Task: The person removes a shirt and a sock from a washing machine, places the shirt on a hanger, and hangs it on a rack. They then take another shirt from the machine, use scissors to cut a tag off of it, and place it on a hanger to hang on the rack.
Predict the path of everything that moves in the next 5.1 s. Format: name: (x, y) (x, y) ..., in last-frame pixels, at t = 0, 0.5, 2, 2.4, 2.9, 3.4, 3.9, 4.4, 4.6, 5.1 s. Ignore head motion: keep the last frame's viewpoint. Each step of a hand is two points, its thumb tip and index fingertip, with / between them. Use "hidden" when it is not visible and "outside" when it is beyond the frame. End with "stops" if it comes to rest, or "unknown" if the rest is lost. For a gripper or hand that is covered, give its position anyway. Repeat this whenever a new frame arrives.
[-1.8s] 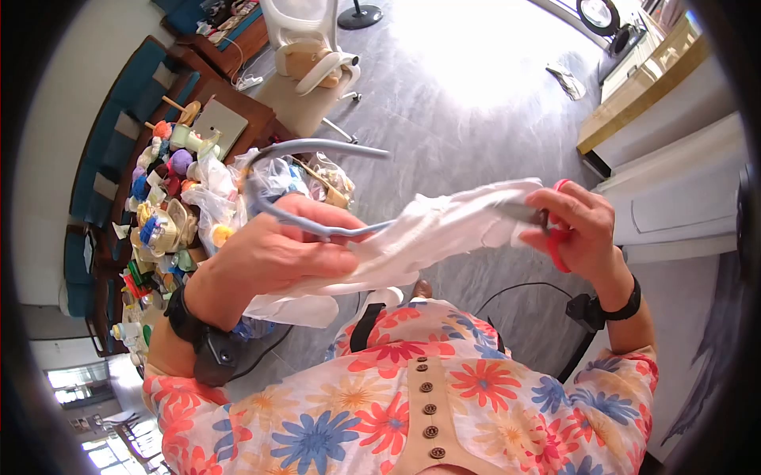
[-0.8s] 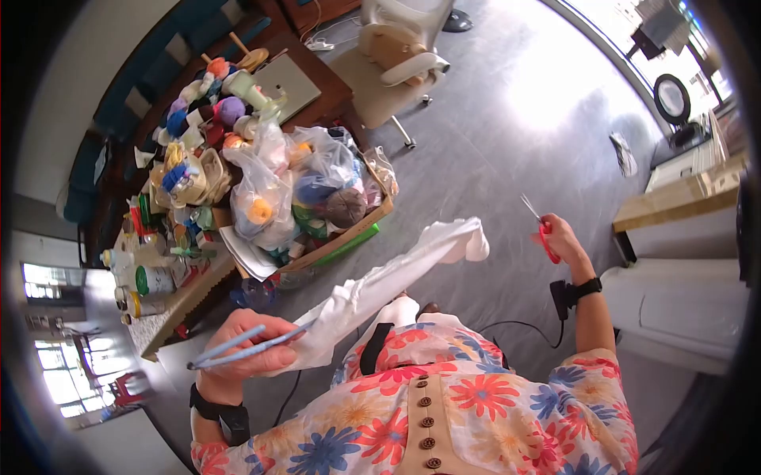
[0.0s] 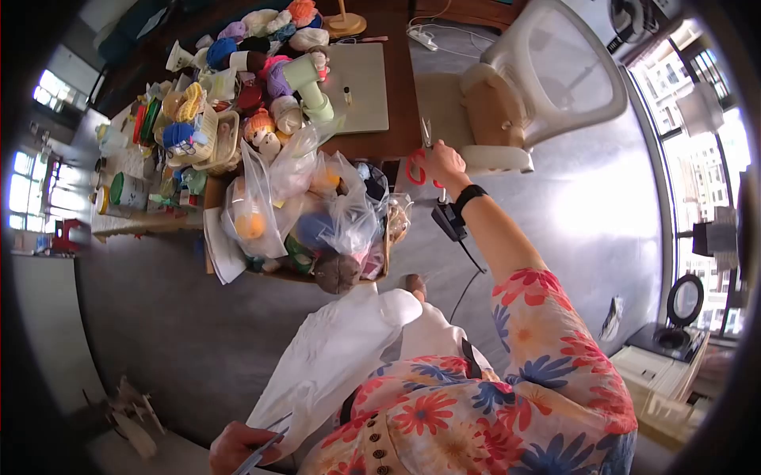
red-handled scissors: (426, 156) (402, 130) (416, 138) (416, 138) (416, 138) (405, 128) (482, 175) (492, 171) (483, 159) (514, 160)
white shirt: (331, 356) (374, 333) (587, 391) (617, 396) (588, 297) (609, 267) (617, 287) (614, 298) (614, 294) (619, 282)
light blue clothes hanger: (262, 451) (315, 451) (552, 439) (643, 362) (649, 306) (666, 291) (670, 311) (664, 321) (664, 319) (665, 309)
left hand: (276, 454)/(267, 436) (324, 457)/(312, 444) (561, 439)/(550, 429) (634, 364)/(640, 357) (450, 177)/(442, 176) (417, 154)/(411, 145) (465, 168)/(467, 176) (483, 173)/(479, 175) (481, 166)/(479, 169) (513, 171)/(512, 177)
right hand: (417, 159)/(436, 152) (389, 135)/(408, 121) (617, 337)/(618, 327) (637, 387)/(644, 363) (658, 309)/(654, 310) (681, 299)/(672, 305) (681, 319)/(672, 325) (675, 327)/(666, 336) (676, 325)/(667, 336) (674, 318)/(668, 318)

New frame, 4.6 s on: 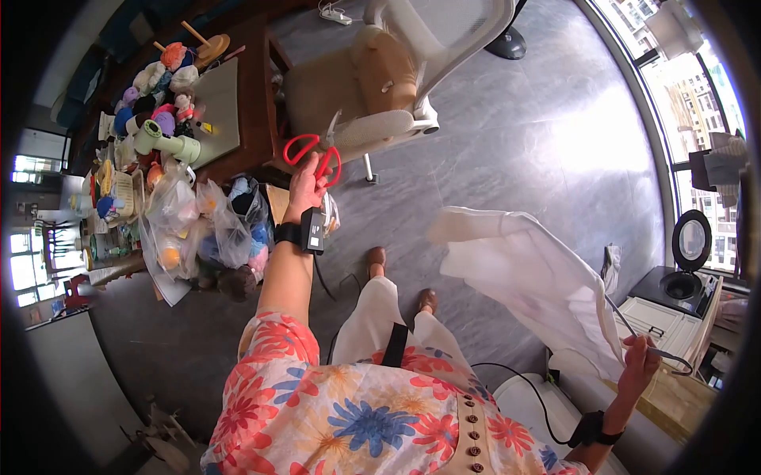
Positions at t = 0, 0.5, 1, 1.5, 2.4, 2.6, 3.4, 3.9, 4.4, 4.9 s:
red-handled scissors: (323, 144) (351, 134) (648, 274) (652, 363) (628, 376) (635, 378) (624, 399) (601, 419) outside (191, 416)
white shirt: (535, 283) (540, 266) (596, 352) (603, 377) (555, 365) (560, 364) (586, 406) (546, 388) (458, 473) (357, 464)
light blue clothes hanger: (624, 321) (623, 307) (637, 314) (651, 347) (628, 353) (633, 356) (634, 370) (609, 380) (492, 472) outside
left hand: (317, 154)/(322, 155) (349, 149)/(352, 155) (621, 289)/(627, 276) (616, 390)/(625, 349) (529, 376)/(518, 371) (481, 372)/(478, 367) (599, 421)/(602, 399) (562, 416)/(556, 403) outside/(422, 471) (197, 406)/(198, 393)
right hand: (643, 335)/(629, 347) (638, 324)/(630, 321) (626, 318)/(627, 306) (649, 349)/(643, 354) (637, 359)/(630, 362) (643, 363)/(636, 366) (634, 375)/(631, 379) (613, 387)/(611, 387) outside/(501, 464) outside

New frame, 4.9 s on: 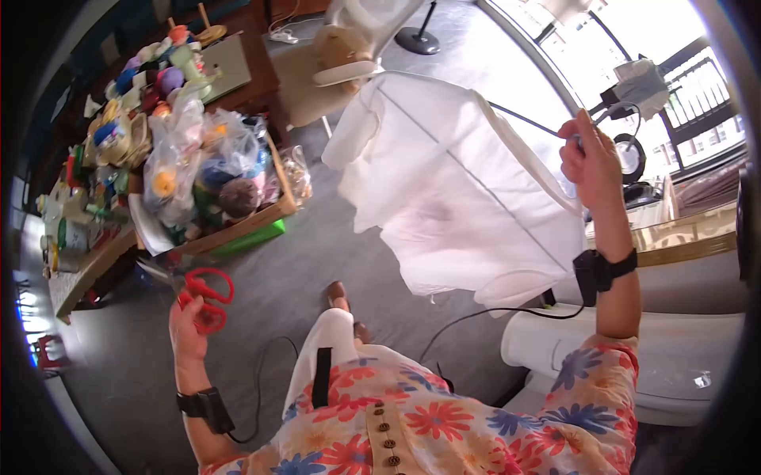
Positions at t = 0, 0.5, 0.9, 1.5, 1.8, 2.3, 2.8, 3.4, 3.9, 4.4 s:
red-handled scissors: (188, 289) (136, 352) (90, 333) (65, 293) (64, 274) (74, 256) (55, 268) hidden hidden hidden
white shirt: (452, 190) (341, 299) (207, 336) (170, 328) (130, 314) (105, 310) (119, 330) (322, 365) (541, 197) (598, 140)
light blue clothes hanger: (541, 127) (441, 252) (227, 335) (148, 336) (72, 314) (67, 329) (138, 375) (338, 383) (556, 207) (604, 149)
left hand: (195, 295)/(198, 281) (158, 348)/(158, 342) (109, 332)/(111, 324) (79, 295)/(79, 291) (77, 280)/(78, 275) (76, 256)/(77, 252) (91, 256)/(96, 249) (275, 331)/(300, 357) (496, 176)/(501, 188) (579, 135)/(580, 134)
right hand: (581, 111)/(562, 135) (506, 247)/(493, 273) (210, 338)/(241, 376) (103, 315)/(119, 340) (43, 289)/(47, 298) (38, 303)/(47, 324) (128, 383)/(146, 404) (348, 393)/(364, 400) (568, 206)/(567, 215) (608, 150)/(612, 156)

